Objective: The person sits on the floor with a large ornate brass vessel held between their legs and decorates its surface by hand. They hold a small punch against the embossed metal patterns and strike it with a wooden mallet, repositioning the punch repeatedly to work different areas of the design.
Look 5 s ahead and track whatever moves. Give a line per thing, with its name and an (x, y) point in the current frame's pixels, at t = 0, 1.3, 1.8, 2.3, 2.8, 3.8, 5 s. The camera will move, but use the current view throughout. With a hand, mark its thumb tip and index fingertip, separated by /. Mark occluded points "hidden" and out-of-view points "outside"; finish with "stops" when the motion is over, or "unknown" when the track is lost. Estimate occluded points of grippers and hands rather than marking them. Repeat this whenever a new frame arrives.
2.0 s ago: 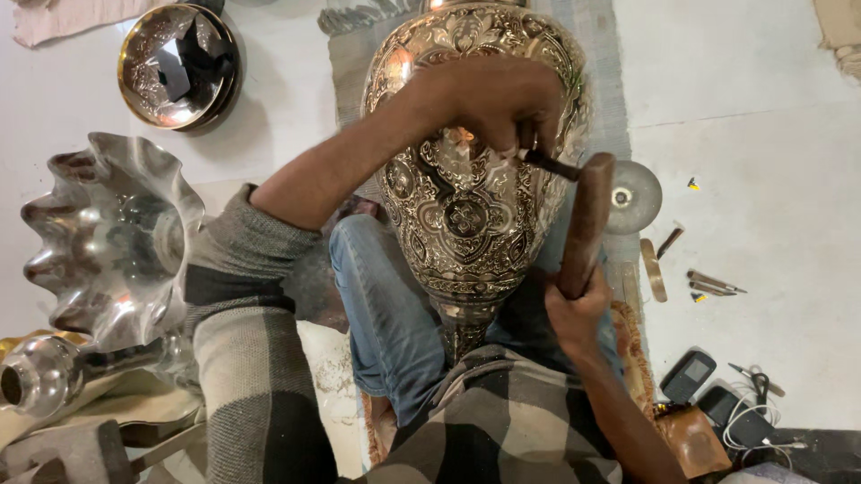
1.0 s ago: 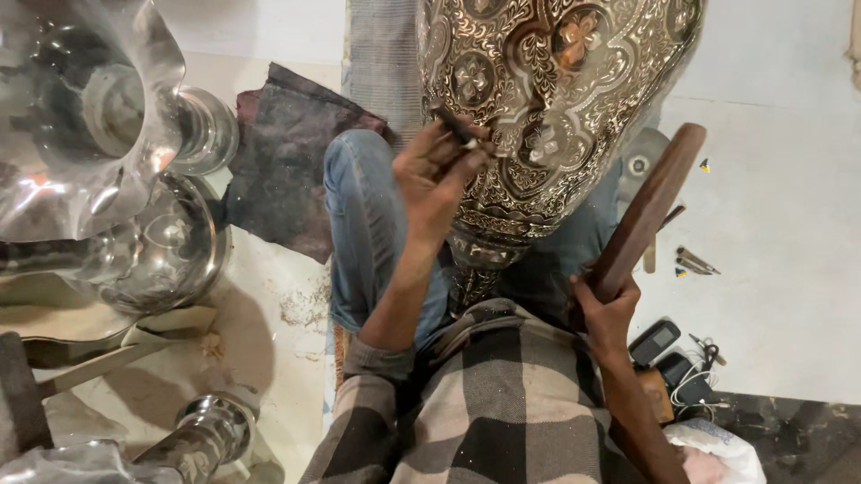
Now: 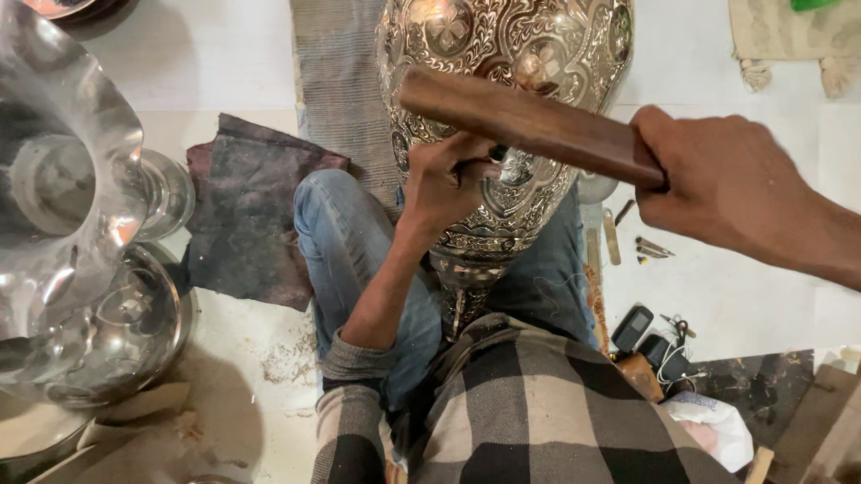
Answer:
wooden mallet stick: (533, 128) (473, 141) (432, 121) (441, 136) (459, 146) (407, 184) (424, 221)
small dark metal punch: (496, 152) (477, 176) (476, 176) (471, 180) (477, 185) hidden hidden
left hand: (487, 161)/(495, 124) (470, 177)/(469, 151) (470, 189)/(472, 171) (473, 186)/(472, 168) (472, 198)/(482, 177) (469, 220)/(469, 198) (473, 233)/(470, 226)
right hand: (635, 193)/(653, 151) (594, 174)/(591, 117) (586, 178)/(574, 118) (593, 177)/(576, 115) (588, 185)/(556, 112) (565, 186)/(544, 141) (559, 212)/(535, 170)

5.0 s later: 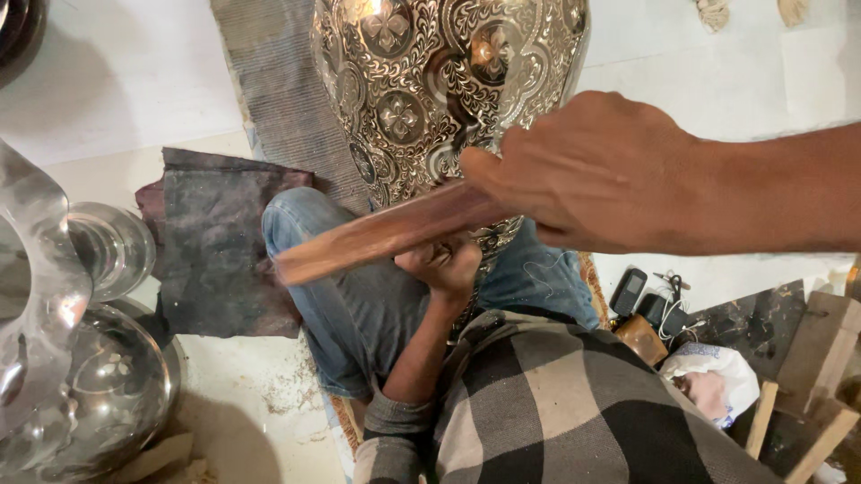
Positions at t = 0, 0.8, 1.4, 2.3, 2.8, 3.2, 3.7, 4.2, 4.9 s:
wooden mallet stick: (401, 230) (423, 141) (510, 133) (421, 122) (415, 110) (394, 134) (396, 156) (418, 178) (400, 191)
small dark metal punch: hidden (429, 188) (459, 165) (448, 170) (450, 167) (451, 179) (444, 188) hidden hidden
left hand: (455, 228)/(451, 221) (436, 190)/(427, 167) (449, 158)/(459, 149) (440, 178)/(441, 160) (449, 186)/(455, 161) (445, 201)/(451, 185) (445, 201)/(449, 182) (446, 208)/(444, 177) (451, 207)/(446, 195)
right hand: (540, 198)/(508, 158) (549, 215)/(526, 170) (624, 180)/(625, 140) (577, 161)/(570, 106) (590, 151)/(569, 97) (571, 171)/(551, 114) (569, 174)/(532, 112) (554, 182)/(518, 126) (545, 191)/(515, 143)

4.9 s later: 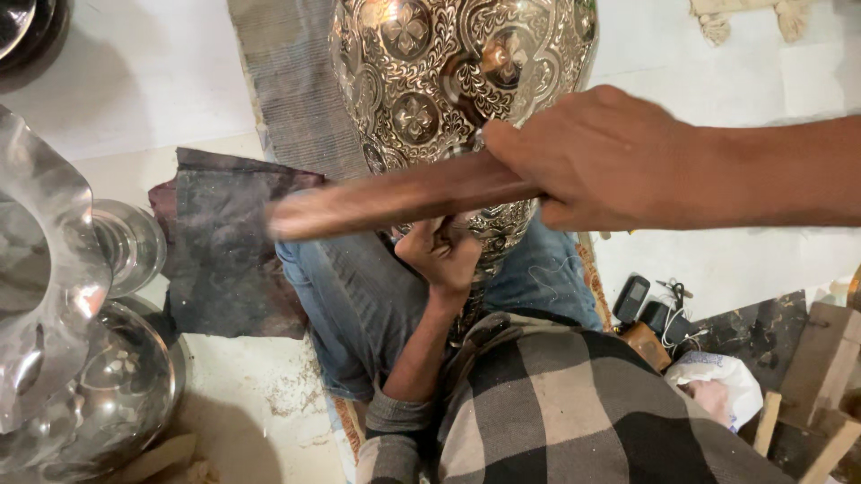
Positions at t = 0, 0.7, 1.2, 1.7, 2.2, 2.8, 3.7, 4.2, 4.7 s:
wooden mallet stick: (410, 192) (383, 225) (421, 224) (393, 262) (631, 89) (602, 201) (726, 199) (689, 184) (628, 220)
small dark metal punch: hidden hidden hidden hidden (413, 168) (547, 159) (575, 171) (571, 183) (556, 198)
left hand: (458, 211)/(453, 199) (457, 223)/(452, 230) (463, 236)/(462, 219) (477, 240)/(445, 222) (439, 180)/(425, 147) (501, 168)/(543, 144) (527, 157)/(565, 161) (524, 162)/(547, 177) (500, 172)/(508, 168)
right hand: (553, 195)/(523, 147) (550, 194)/(517, 155) (534, 197)/(523, 166) (537, 221)/(497, 171) (578, 194)/(587, 182) (567, 272)/(579, 267) (605, 225)/(625, 237) (600, 227)/(619, 228) (586, 224)/(601, 230)

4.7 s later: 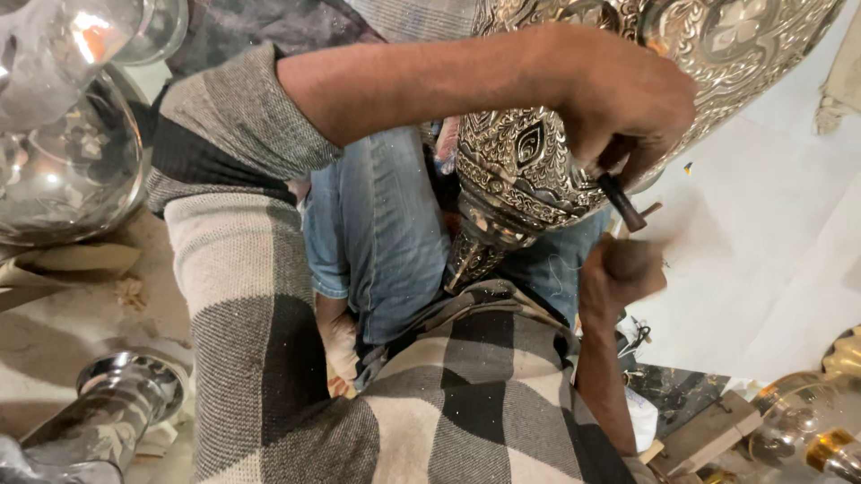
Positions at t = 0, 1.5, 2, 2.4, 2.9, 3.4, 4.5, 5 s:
wooden mallet stick: (646, 253) (671, 249) (720, 264) (733, 267) (718, 202) (732, 302) (634, 249) (628, 226)
small dark metal punch: (620, 202) (639, 197) (649, 183) (650, 181) (641, 183) (633, 192) (614, 196) (565, 88)
left hand: (581, 146)/(592, 147) (607, 152)/(630, 183) (611, 141)/(622, 159) (606, 141)/(616, 144) (600, 137)/(617, 152) (602, 143)/(618, 172) (588, 150)/(608, 172) (572, 109)/(587, 84)
right hand: (605, 237)/(617, 249) (601, 225)/(620, 232) (607, 247)/(626, 253) (629, 241)/(653, 256) (631, 230)/(646, 244) (620, 227)/(634, 236) (605, 229)/(616, 240) (556, 263)/(573, 248)

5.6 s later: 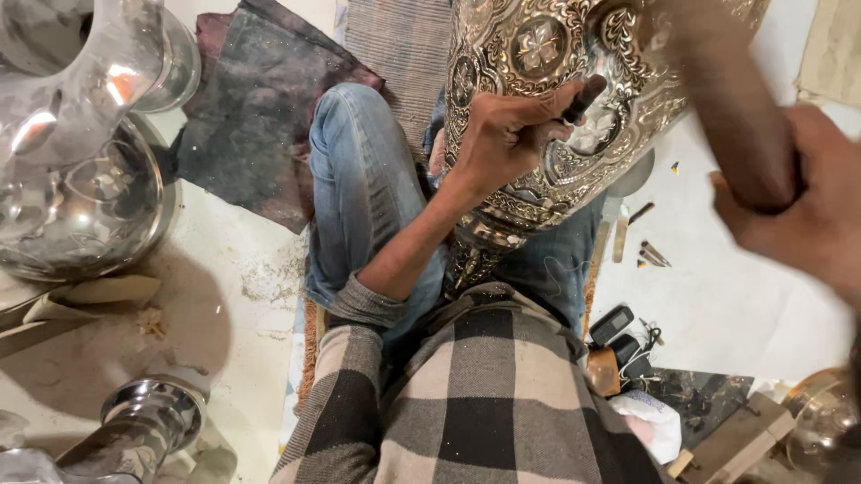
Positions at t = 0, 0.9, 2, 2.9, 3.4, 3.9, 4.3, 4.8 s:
wooden mallet stick: (727, 94) (676, 63) (639, 197) (754, 166) (716, 129) (715, 116) (709, 87) (723, 103)
small dark metal punch: (583, 100) (594, 106) (643, 57) (640, 127) (639, 130) (638, 124) (635, 112) (622, 98)
left hand: (547, 117)/(578, 87) (551, 116)/(585, 96) (582, 58)/(633, 51) (592, 101)/(618, 117) (589, 99)/(621, 114) (587, 95)/(619, 105) (576, 96)/(625, 103) (561, 92)/(605, 93)
right hand: (712, 186)/(755, 142) (699, 165)/(731, 120) (559, 265)/(579, 250) (620, 216)/(646, 209) (621, 207)/(645, 202) (643, 202)/(666, 198) (645, 197)/(668, 186) (670, 168)/(696, 166)

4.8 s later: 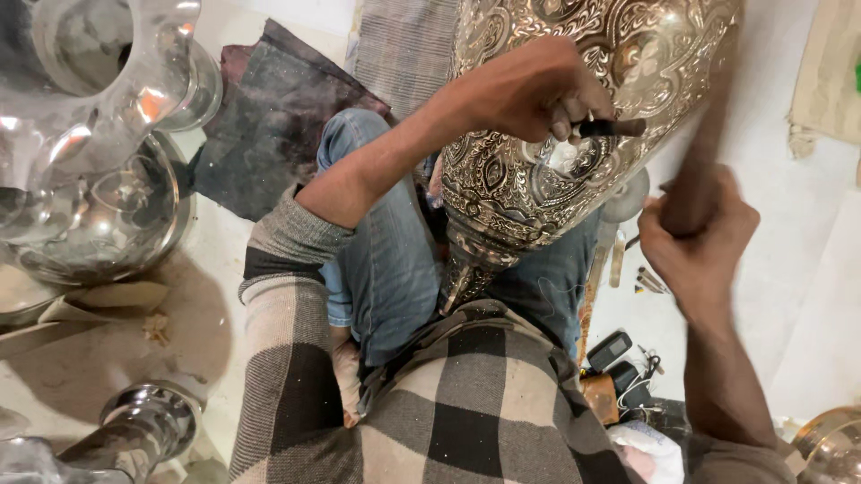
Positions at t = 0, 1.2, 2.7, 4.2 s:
wooden mallet stick: (706, 134) (700, 146) (588, 47) (557, 45)
small dark metal punch: (609, 128) (602, 125) (553, 91) (546, 93)
left hand: (553, 122)/(593, 123) (562, 115)/(595, 112) (526, 108)/(552, 75) (534, 113)/(545, 82)
right hand: (658, 195)/(683, 193) (663, 199)/(686, 198) (681, 137)/(704, 92) (679, 122)/(685, 72)

